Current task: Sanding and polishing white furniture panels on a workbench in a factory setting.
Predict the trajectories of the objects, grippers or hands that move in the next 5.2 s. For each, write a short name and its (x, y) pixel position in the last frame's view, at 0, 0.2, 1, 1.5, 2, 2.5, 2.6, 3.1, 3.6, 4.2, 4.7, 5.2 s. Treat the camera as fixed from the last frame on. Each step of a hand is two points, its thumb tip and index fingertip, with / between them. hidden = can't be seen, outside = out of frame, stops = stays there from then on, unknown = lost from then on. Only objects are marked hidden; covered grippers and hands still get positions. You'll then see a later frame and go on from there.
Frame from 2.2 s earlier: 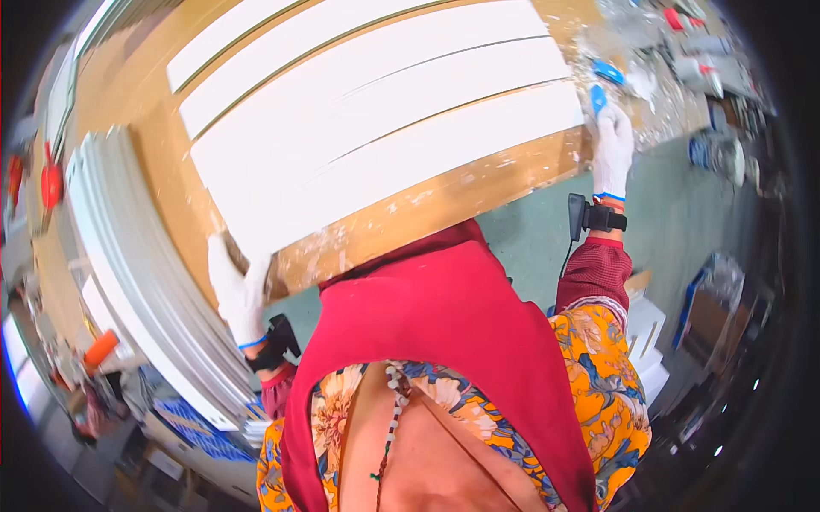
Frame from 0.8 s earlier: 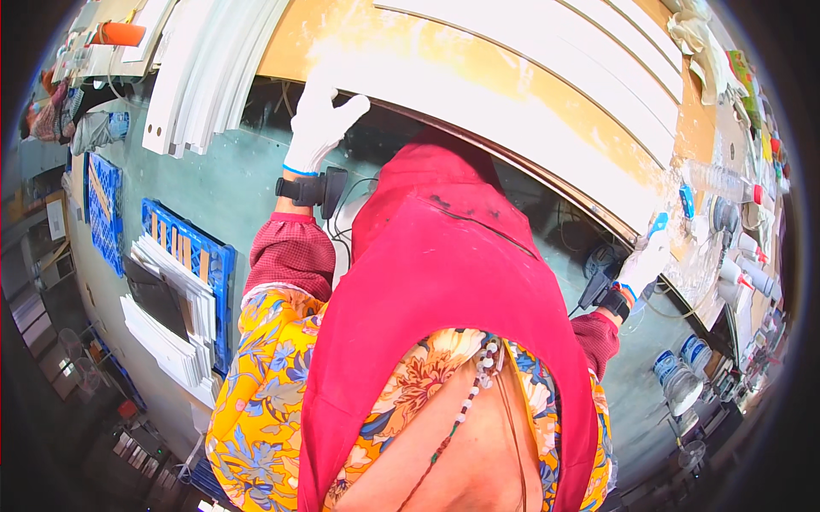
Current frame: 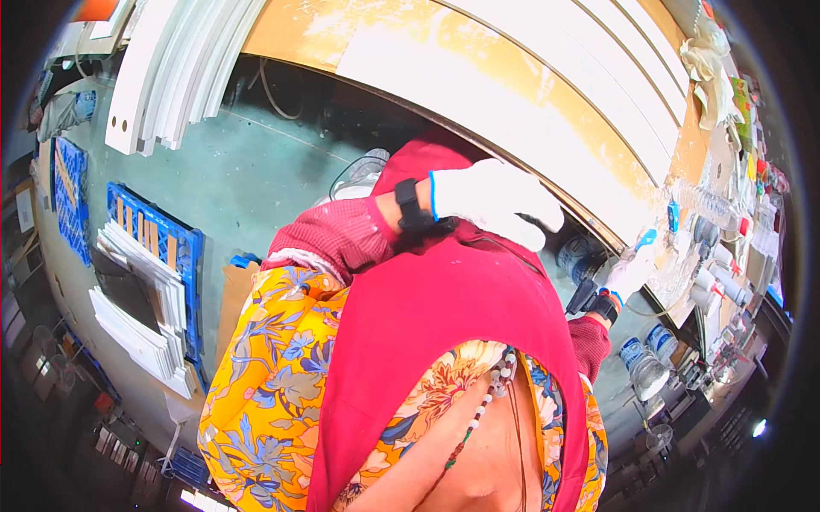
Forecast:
blue utility knife: (647, 238) (649, 243) (645, 241) (639, 240) (638, 238) (634, 237) (633, 234) (631, 231) (631, 236) (635, 239) (605, 138) outside
long white panel with end holes: (532, 125) (535, 138) (511, 128) (510, 126) (554, 111) (560, 120) (558, 120) (556, 122) (551, 120) (529, 112) (531, 112) (525, 96)
left hand: (533, 240)/(548, 215) (499, 174)/(511, 137) (524, 232)/(548, 212) (481, 152)/(484, 138) (511, 106)/(528, 65) (532, 150)/(560, 108) (531, 152)/(558, 107) (530, 150)/(557, 104) (524, 154)/(562, 116) (549, 164)/(560, 145) (572, 174)/(587, 144) (547, 149)/(551, 122)
right hand: (651, 242)/(649, 231) (652, 249)/(655, 238) (637, 249)/(648, 238) (626, 243)/(640, 242) (636, 246)/(642, 241) (635, 249)/(640, 245) (634, 246)/(639, 243) (632, 242)/(637, 242) (634, 250)/(638, 245) (638, 250)/(640, 245) (622, 153)/(620, 136) outside

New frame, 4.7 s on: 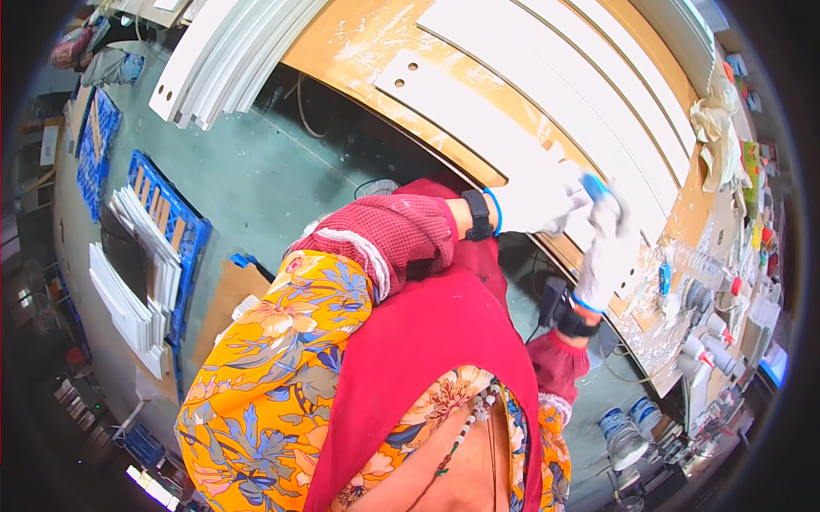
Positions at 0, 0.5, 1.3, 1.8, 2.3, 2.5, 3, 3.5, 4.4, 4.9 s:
blue utility knife: (594, 188) (424, 38) (416, 43) (415, 37) (384, 63) (376, 74) (379, 79) (378, 75) (380, 78) (405, 74)
long white panel with end holes: (528, 160) (526, 144) (531, 148) (518, 141) (533, 150) (532, 151) (534, 155) (532, 154) (532, 156) (517, 146)
left hand: (561, 225)/(579, 195) (540, 198)/(548, 172) (544, 201)/(550, 183) (542, 194)/(549, 177) (545, 203)/(559, 181) (546, 202)/(560, 184) (541, 206)/(557, 183) (553, 203)/(566, 173) (547, 200)/(558, 175) (541, 194)/(535, 185)
right hand: (608, 203)/(610, 188) (433, 36)/(440, 27) (430, 32)/(427, 26) (423, 34)/(424, 27) (398, 54)/(398, 45) (390, 68)/(391, 61) (391, 78)/(385, 60) (392, 70)/(390, 59) (395, 75)/(389, 56) (419, 81)/(413, 59)

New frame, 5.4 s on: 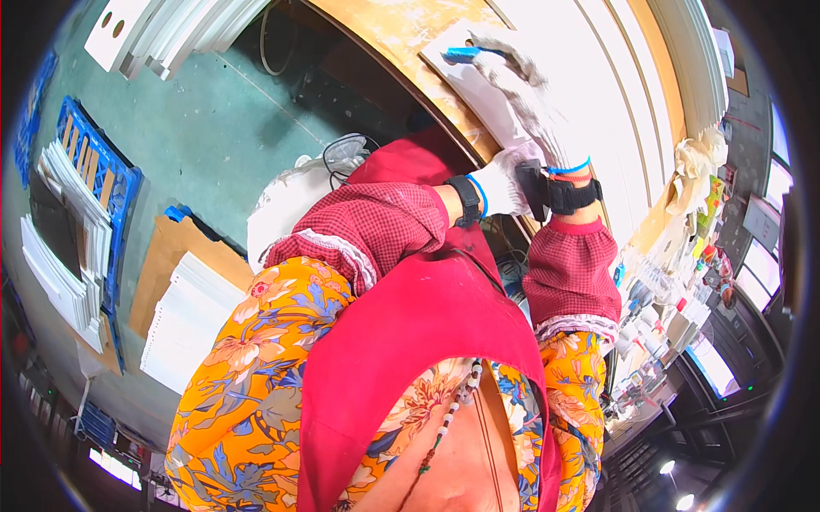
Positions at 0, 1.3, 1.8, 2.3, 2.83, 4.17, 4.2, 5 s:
blue utility knife: (463, 55) (498, 26) (477, 14) (627, 130) (576, 327) (566, 288) (566, 288) (621, 250)
long white panel with end holes: (538, 146) (535, 142) (533, 147) (544, 162) (554, 190) hidden hidden hidden
long white panel with end holes: (591, 100) (591, 100) (591, 100) (591, 100) (591, 100) (591, 100) (591, 100) (602, 153)
left hand: (545, 200)/(550, 186) (547, 201)/(545, 189) (536, 196)/(541, 178) (548, 198)/(569, 176) (519, 233)/(540, 205) unknown
right hand: (480, 72)/(475, 42) (517, 35)/(514, 15) (508, 18)/(505, 11) (634, 154)/(637, 139) (580, 336)/(582, 326) (567, 296)/(573, 285) (567, 296)/(573, 285) (616, 254)/(621, 251)

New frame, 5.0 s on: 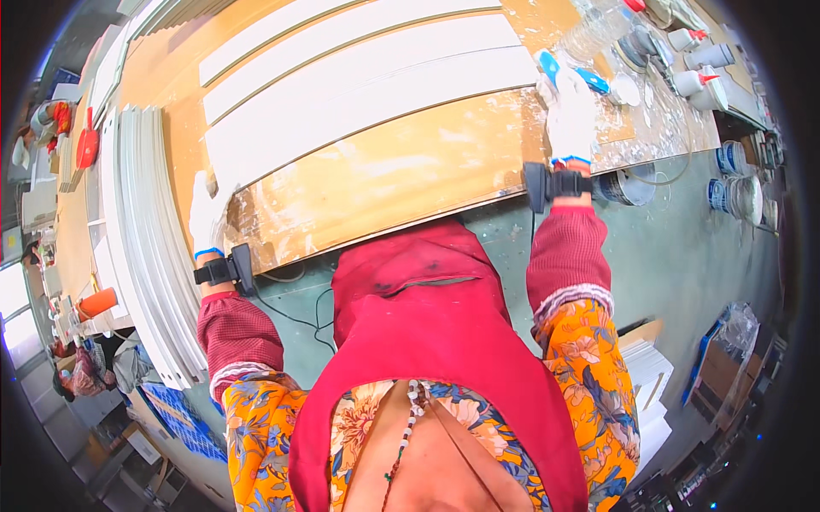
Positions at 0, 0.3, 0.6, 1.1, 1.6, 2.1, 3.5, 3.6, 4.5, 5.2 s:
blue utility knife: (550, 67) (541, 75) (558, 143) (605, 193) (591, 201) (570, 194) (572, 196) (573, 195) (571, 193) (566, 173)
long white panel with end holes: (365, 109) (364, 113) (379, 174) (385, 174) (397, 185) (399, 190) (398, 190) (398, 190) (394, 142) (403, 165)
left hand: (227, 179)/(200, 171) (218, 184)/(205, 180) (249, 229)/(230, 215) (401, 215)/(395, 159) (395, 224)/(394, 172) (395, 225)/(392, 171) (392, 223)/(392, 171) (392, 223)/(391, 171) (393, 161)/(383, 115) (407, 196)/(384, 140)
right hand: (550, 78)/(553, 65) (554, 79)/(550, 68) (572, 144)/(572, 127) (592, 202)/(606, 186) (595, 210)/(600, 196) (576, 207)/(589, 195) (576, 205)/(589, 193) (577, 205)/(590, 194) (581, 209)/(590, 194) (573, 184)/(583, 176)

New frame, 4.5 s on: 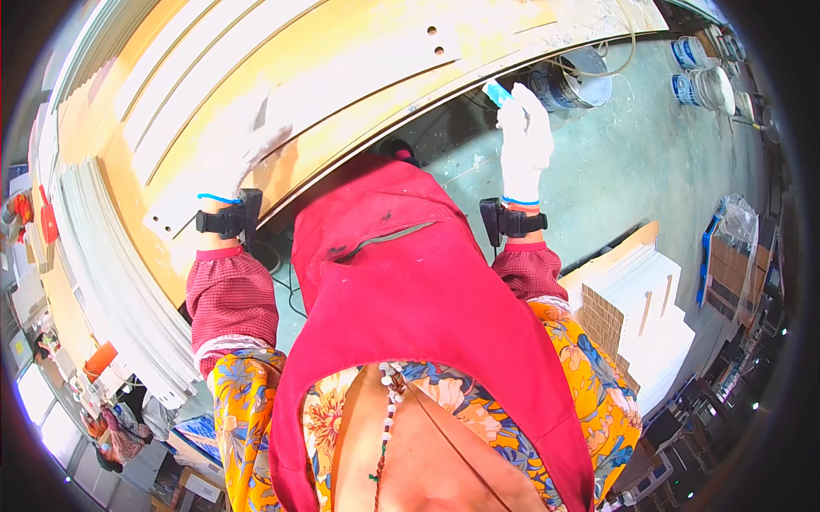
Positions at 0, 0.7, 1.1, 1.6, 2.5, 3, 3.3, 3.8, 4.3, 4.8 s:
blue utility knife: (497, 93) (485, 74) (490, 76) (486, 76) (483, 77) (457, 29) (455, 30) (451, 30) (448, 30) (446, 26)
long white panel with end holes: (288, 102) (306, 121) (308, 122) (309, 123) (308, 123) (306, 130) stops
left hand: (288, 120)/(269, 81) (319, 150)/(279, 104) (319, 152)/(281, 105) (319, 151)/(283, 105) (319, 152)/(281, 106) (321, 158)/(288, 113) (320, 154)/(281, 112) stops
right hand: (512, 107)/(520, 89) (496, 83)/(506, 72) (498, 86)/(507, 73) (494, 86)/(504, 72) (491, 86)/(500, 76) (472, 31)/(471, 24) (470, 27)/(464, 19) (467, 29)/(463, 20) (464, 29)/(462, 21) (467, 19)/(463, 6)

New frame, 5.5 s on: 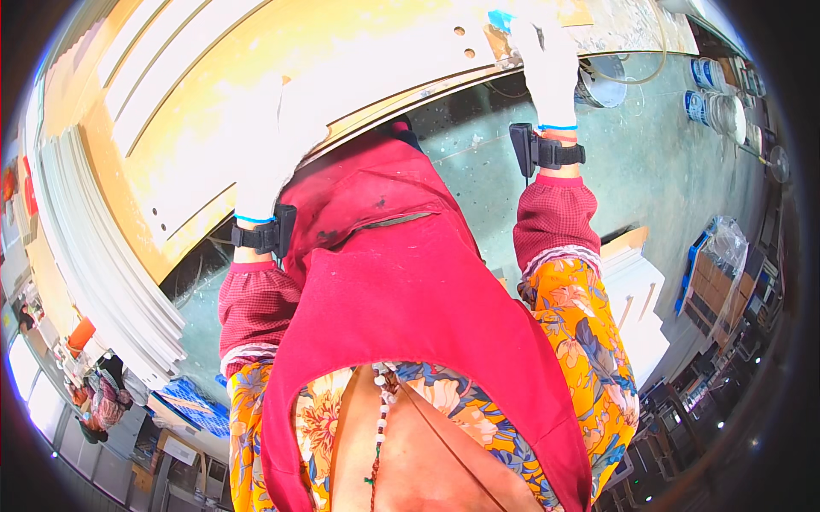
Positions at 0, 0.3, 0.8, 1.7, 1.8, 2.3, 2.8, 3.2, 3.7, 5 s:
blue utility knife: (501, 22) (496, 23) (492, 22) (500, 15) (505, 14) (238, 91) (149, 188) (152, 193) (146, 189) (167, 235)
long white panel with end holes: (307, 100) (308, 99) (307, 101) (298, 114) (290, 121) (287, 101) (243, 130) (278, 94) (271, 103) (277, 109)
left hand: (321, 128)/(280, 78) (317, 127)/(282, 79) (320, 132)/(280, 81) (327, 143)/(305, 97) (336, 135)/(309, 95) (366, 102)/(329, 72) (231, 136)/(234, 114) (328, 103)/(307, 75) (309, 107)/(301, 98) (313, 116)/(287, 84)
right hand: (519, 25)/(523, 17) (512, 33)/(522, 23) (514, 23)/(512, 7) (526, 32)/(522, 7) (517, 20)/outside (240, 84)/(234, 64) (144, 186)/(141, 174) (150, 191)/(142, 180) (144, 186)/(137, 178) (171, 229)/(155, 227)

